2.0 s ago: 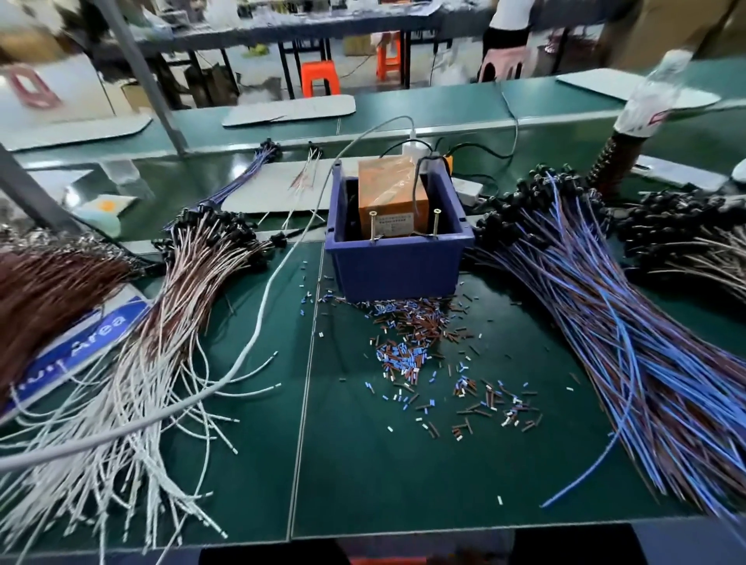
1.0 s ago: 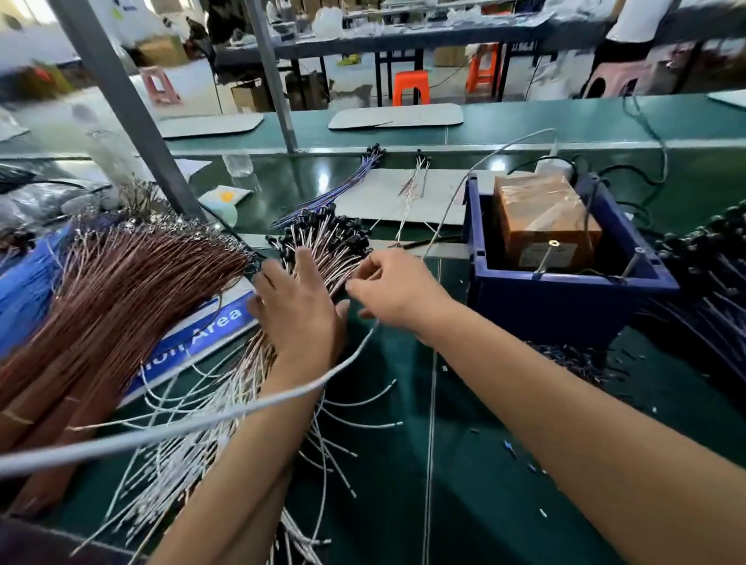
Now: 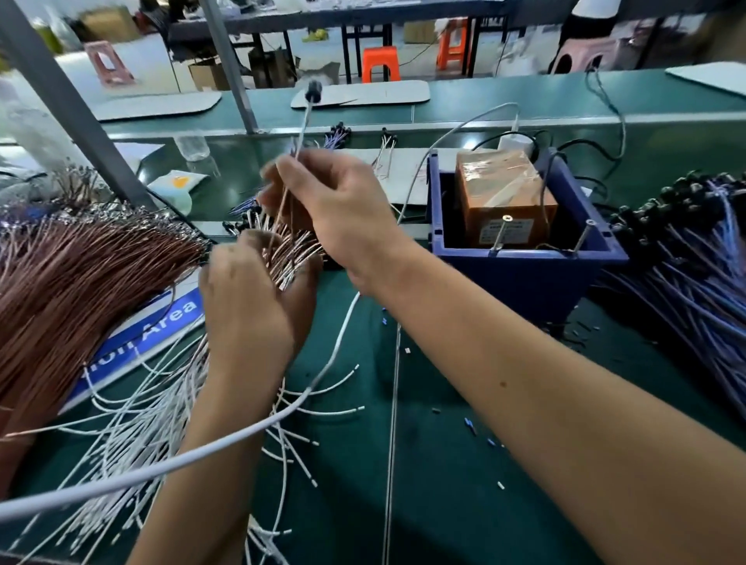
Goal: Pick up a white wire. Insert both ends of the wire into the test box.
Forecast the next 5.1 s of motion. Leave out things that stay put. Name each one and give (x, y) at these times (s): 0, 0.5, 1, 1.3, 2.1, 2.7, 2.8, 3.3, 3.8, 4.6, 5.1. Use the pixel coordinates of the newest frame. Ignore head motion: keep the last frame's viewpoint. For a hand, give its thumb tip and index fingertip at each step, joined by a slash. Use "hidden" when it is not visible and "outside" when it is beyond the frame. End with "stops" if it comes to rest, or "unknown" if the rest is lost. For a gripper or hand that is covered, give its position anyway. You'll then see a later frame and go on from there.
white wire with black lamp holder: (283, 200) (330, 239) (346, 257) (344, 171) (421, 241) (482, 324) (489, 327) (510, 326) (503, 334) (515, 299) (508, 321)
left hand: (309, 255)/(280, 246) (289, 219)/(304, 221) (337, 281)/(344, 312) (307, 252)/(324, 279) (341, 215)/(377, 213) (476, 285)/(482, 299) (485, 298)/(491, 311) (487, 333)/(495, 334) (475, 333)/(482, 342) (454, 302)/(460, 308) (476, 309)/(489, 307)
right hand: (296, 173)/(279, 185) (332, 157)/(303, 182) (352, 165)/(350, 195) (389, 46)/(360, 76) (468, 248)/(467, 261) (492, 322)/(517, 320) (502, 323)/(518, 319) (518, 328)/(521, 324) (520, 344)/(528, 348) (684, 296)/(632, 300) (685, 252)/(677, 293)

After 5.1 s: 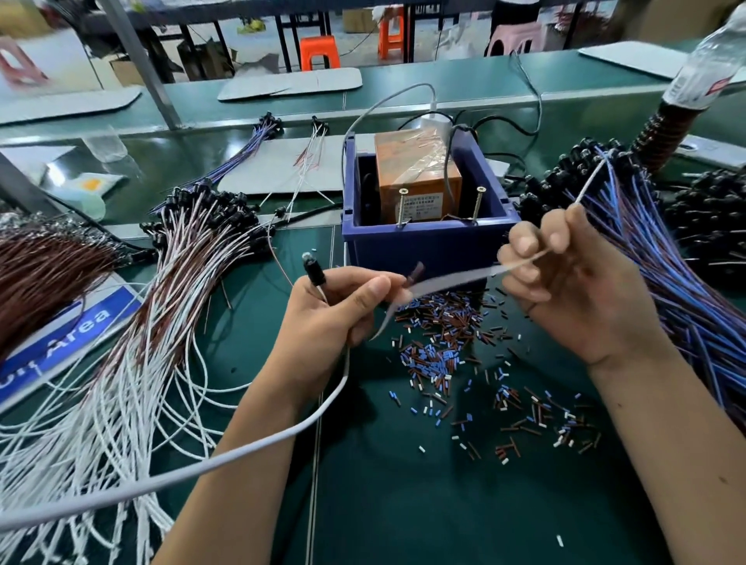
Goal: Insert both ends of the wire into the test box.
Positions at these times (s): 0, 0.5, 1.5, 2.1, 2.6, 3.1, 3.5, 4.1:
white wire with black lamp holder: (414, 291) (431, 333) (370, 402) (417, 439) (398, 452) (378, 478) (357, 485) (407, 432)
left hand: (383, 284)/(397, 280) (432, 365)/(427, 326) (288, 235)/(316, 250) (420, 294)/(443, 326) (401, 272)/(422, 292) (396, 275)/(422, 294) (405, 285)/(426, 305) (382, 262)/(405, 268)
right hand: (560, 209)/(550, 247) (565, 212)/(557, 249) (416, 327)/(376, 308) (452, 267)/(430, 269) (407, 303)/(410, 359) (435, 271)/(420, 302) (441, 273)/(423, 286) (422, 283)/(411, 299)

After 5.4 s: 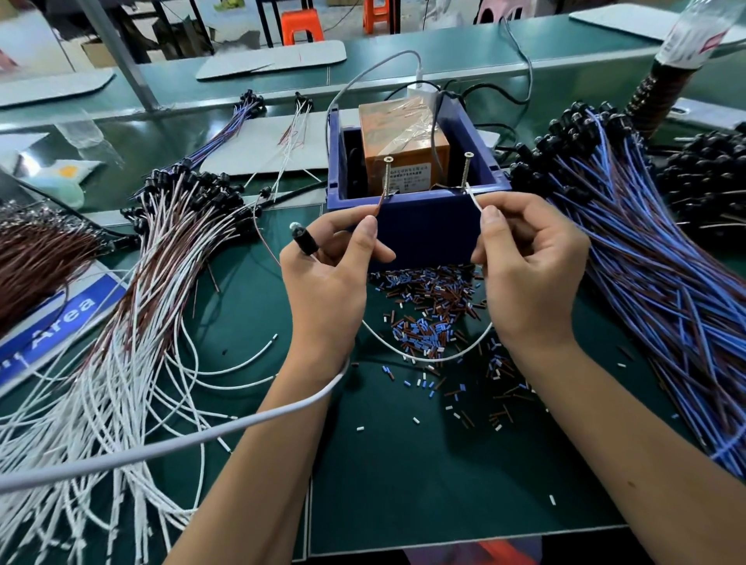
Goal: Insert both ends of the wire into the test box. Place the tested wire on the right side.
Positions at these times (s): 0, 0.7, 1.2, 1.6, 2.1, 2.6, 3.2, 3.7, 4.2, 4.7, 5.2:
white wire with black lamp holder: (408, 355) (409, 359) (403, 356) (488, 344) outside outside hidden hidden hidden hidden hidden
white wire with black lamp holder: hidden hidden hidden hidden hidden hidden hidden hidden hidden (244, 224) (262, 245)
left hand: (366, 221)/(374, 216) (362, 222)/(371, 213) (348, 219)/(362, 206) (485, 146)/(533, 199) outside outside (529, 2)/(548, 44) unknown
right hand: (493, 212)/(475, 210) (485, 212)/(470, 206) (501, 206)/(494, 199) (634, 191)/(629, 162) outside outside (519, 273)/(512, 249) (256, 349)/(240, 338) (268, 292)/(253, 289) (267, 256)/(287, 271) (245, 275)/(271, 287)

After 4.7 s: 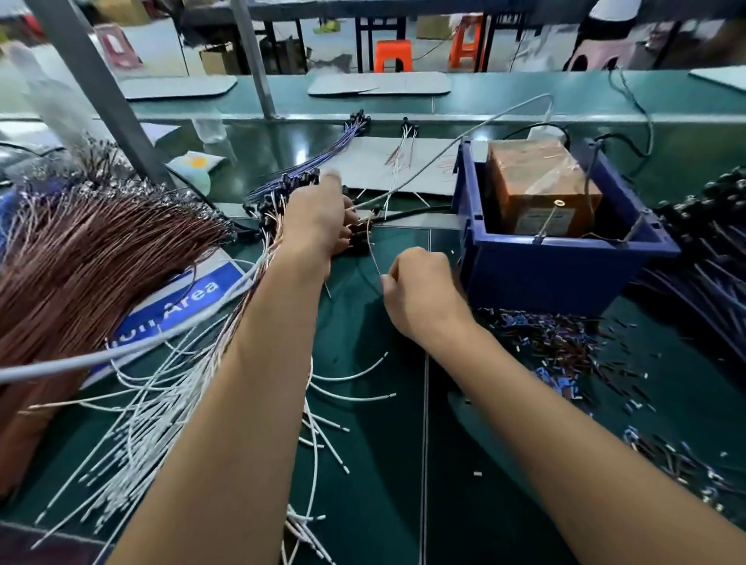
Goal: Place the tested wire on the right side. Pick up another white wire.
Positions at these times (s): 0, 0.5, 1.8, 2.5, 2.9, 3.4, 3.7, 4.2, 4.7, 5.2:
white wire with black lamp holder: (368, 239) (372, 260) hidden (577, 320) (576, 312) (601, 303) (596, 300) (565, 460) (510, 474) (508, 487)
left hand: (331, 171)/(356, 209) (369, 218)/(360, 202) unknown
right hand: (382, 272)/(399, 290) (360, 287)/(384, 304) unknown

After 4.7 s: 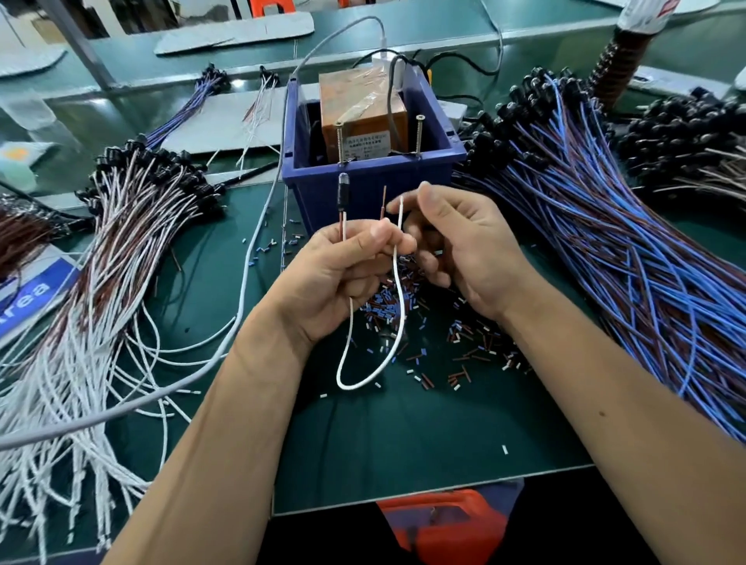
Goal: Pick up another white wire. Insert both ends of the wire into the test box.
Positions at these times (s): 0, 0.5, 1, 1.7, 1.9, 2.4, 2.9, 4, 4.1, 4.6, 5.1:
white wire with black lamp holder: (350, 387) (346, 398) (368, 367) (384, 326) (382, 325) (385, 306) (385, 309) (378, 307) (379, 308) (381, 304) (383, 274)
left hand: (384, 229)/(406, 250) (391, 239)/(410, 259) (370, 207)/(388, 220) (319, 178)/(341, 172) (309, 168)/(326, 185) (326, 192)/(318, 178) (320, 190)/(321, 186) (323, 189)/(326, 182) (324, 188)/(327, 180) (323, 185)/(329, 170) (324, 185)/(329, 172)
right hand: (421, 189)/(394, 215) (414, 204)/(405, 218) (439, 178)/(430, 224) (409, 206)/(413, 222) (412, 211)/(412, 207) (458, 188)/(450, 156) (448, 192)/(448, 145) (446, 198)/(436, 156) (443, 197)/(435, 158) (454, 181)/(441, 156) (464, 145)/(452, 135)

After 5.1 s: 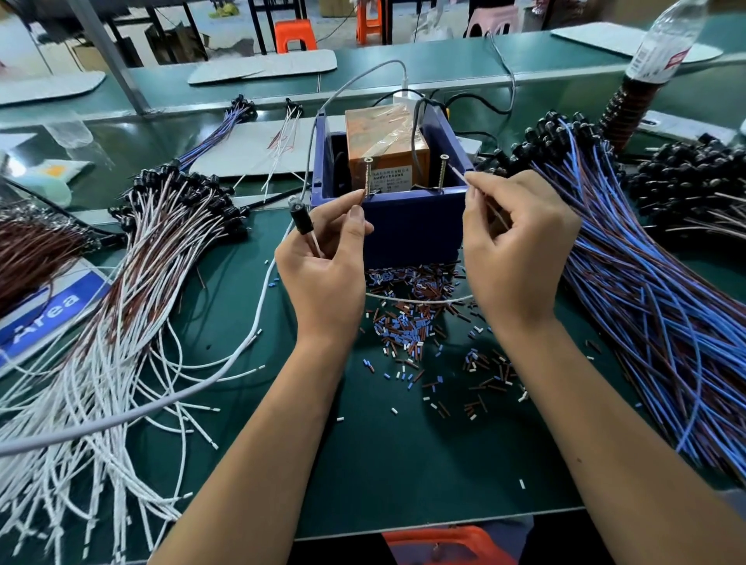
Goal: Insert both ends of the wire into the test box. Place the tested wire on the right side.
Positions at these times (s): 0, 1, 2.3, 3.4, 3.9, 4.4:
white wire with black lamp holder: (402, 301) (401, 298) (399, 290) hidden hidden (290, 174)
right hand: (485, 184)/(473, 173) (483, 194)/(468, 185) (469, 187)/(462, 187) unknown

